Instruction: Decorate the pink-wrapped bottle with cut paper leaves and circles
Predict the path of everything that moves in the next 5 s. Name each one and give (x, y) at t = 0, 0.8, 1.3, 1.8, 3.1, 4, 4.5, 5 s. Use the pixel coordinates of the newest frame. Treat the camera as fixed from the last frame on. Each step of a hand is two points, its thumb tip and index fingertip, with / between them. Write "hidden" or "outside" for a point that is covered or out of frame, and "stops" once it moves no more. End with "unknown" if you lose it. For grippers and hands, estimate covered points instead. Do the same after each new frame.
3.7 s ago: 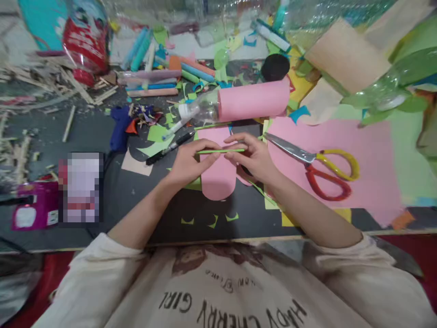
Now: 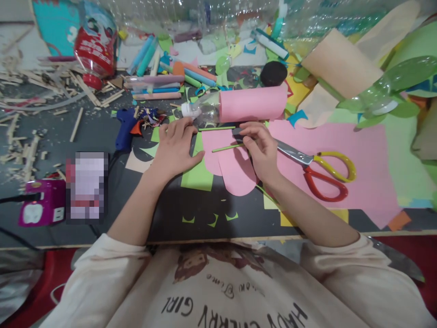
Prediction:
notched green paper sheet: (197, 169) (198, 169) (174, 123) (214, 136) (212, 169) (211, 170) stops
pink paper piece with rounded end: (237, 169) (235, 185) stops
left hand: (206, 156)/(198, 140) (204, 149)/(199, 141) (163, 113)/(162, 119) (215, 140)/(208, 158) (181, 119)/(181, 120) (163, 116)/(176, 132) (195, 131)/(192, 130) (191, 130)/(189, 126)
right hand: (244, 136)/(241, 139) (230, 148)/(225, 153) (236, 144)/(228, 152) (235, 147)/(229, 130) (231, 162)/(216, 158) (229, 163)/(216, 160) (225, 160)/(217, 158) (224, 159)/(217, 157)

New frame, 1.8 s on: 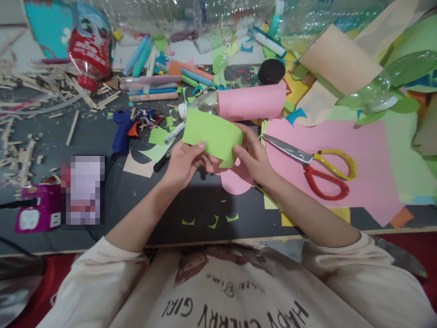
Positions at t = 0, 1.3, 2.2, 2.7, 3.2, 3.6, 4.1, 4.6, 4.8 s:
notched green paper sheet: (212, 137) (211, 170) (210, 170) (209, 167) (208, 168) (208, 165) (207, 167) (209, 170) (211, 168)
left hand: (214, 141)/(207, 159) (178, 120)/(178, 121) (159, 117)/(174, 133) (193, 131)/(190, 131) (189, 131)/(186, 126) (217, 191)/(220, 183) (226, 200)/(229, 184) (208, 185)/(216, 177) (215, 192)/(220, 180)
right hand: (234, 147)/(228, 130) (230, 162)/(215, 159) (228, 163)/(215, 161) (225, 160)/(217, 159) (223, 160)/(216, 158) (222, 158)/(213, 158) (229, 166)/(219, 166) (235, 165)/(219, 166) (239, 164)/(221, 163)

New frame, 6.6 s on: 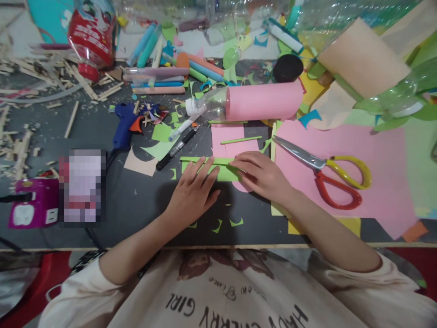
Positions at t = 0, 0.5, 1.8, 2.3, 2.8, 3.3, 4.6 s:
right hand: (239, 171)/(228, 168) (236, 173)/(227, 168) (232, 179)/(220, 172) (231, 179)/(220, 175) (231, 179)/(221, 175) (232, 179)/(222, 173) (234, 177)/(226, 174)

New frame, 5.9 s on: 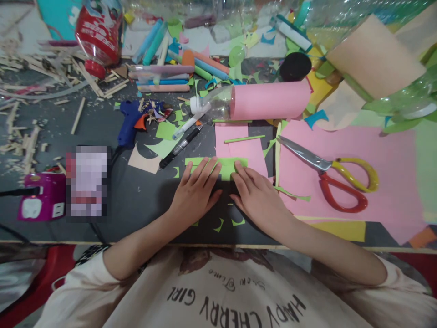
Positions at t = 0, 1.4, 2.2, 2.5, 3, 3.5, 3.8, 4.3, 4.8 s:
notched green paper sheet: (216, 168) (217, 167) (220, 165) (224, 166) (228, 177) (221, 163) (225, 158) (229, 147) (228, 157)
left hand: (217, 188)/(221, 166) (217, 187)/(222, 167) (212, 179)/(214, 170) (202, 171)/(210, 165) (212, 183)/(221, 178) (200, 163)/(193, 140) (209, 164)/(201, 157) (209, 147)/(207, 139) (210, 155)/(212, 147)
right hand: (232, 191)/(231, 176) (229, 186)/(221, 165) (238, 175)/(235, 166) (250, 164)/(248, 146) (246, 171)/(238, 163) (247, 171)/(239, 143) (249, 167)/(249, 132) (247, 150)/(242, 147) (242, 157)/(237, 149)

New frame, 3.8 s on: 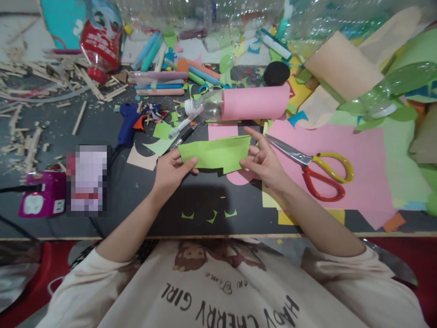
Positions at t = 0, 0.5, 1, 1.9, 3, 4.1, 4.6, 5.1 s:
notched green paper sheet: (216, 154) (220, 144) (219, 153) (215, 156) (216, 167) (224, 172) (223, 178) (218, 181)
left hand: (202, 160)/(195, 154) (201, 144)/(199, 138) (203, 151)/(205, 145) (196, 143)/(194, 147) (204, 145)/(202, 148) (210, 153)/(207, 151) (209, 154)/(209, 153) (208, 154)/(209, 154)
right hand: (237, 162)/(237, 131) (234, 146)/(231, 144) (231, 153)/(227, 146) (238, 159)/(230, 160) (202, 168)/(216, 167) (208, 151)/(219, 161) stops

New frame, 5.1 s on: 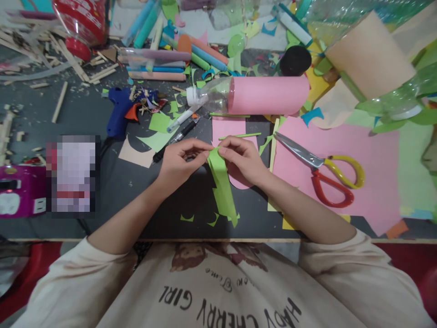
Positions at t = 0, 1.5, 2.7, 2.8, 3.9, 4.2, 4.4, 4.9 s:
notched green paper sheet: (223, 184) (198, 157) (222, 144) (225, 150) (223, 173) (222, 179) (219, 178) (219, 175)
left hand: (212, 153)/(213, 153) (181, 127)/(175, 117) (186, 137)/(179, 132) (203, 160)/(199, 156) (227, 164)/(212, 172) (228, 161)/(205, 170) (222, 160)/(204, 167) (219, 153)/(209, 165)
right hand: (217, 149)/(222, 158) (209, 164)/(218, 168) (248, 126)/(247, 138) (253, 122)/(252, 137) (219, 150)/(223, 155) (215, 153)/(220, 159) (213, 151)/(217, 157) (218, 148)/(219, 155)

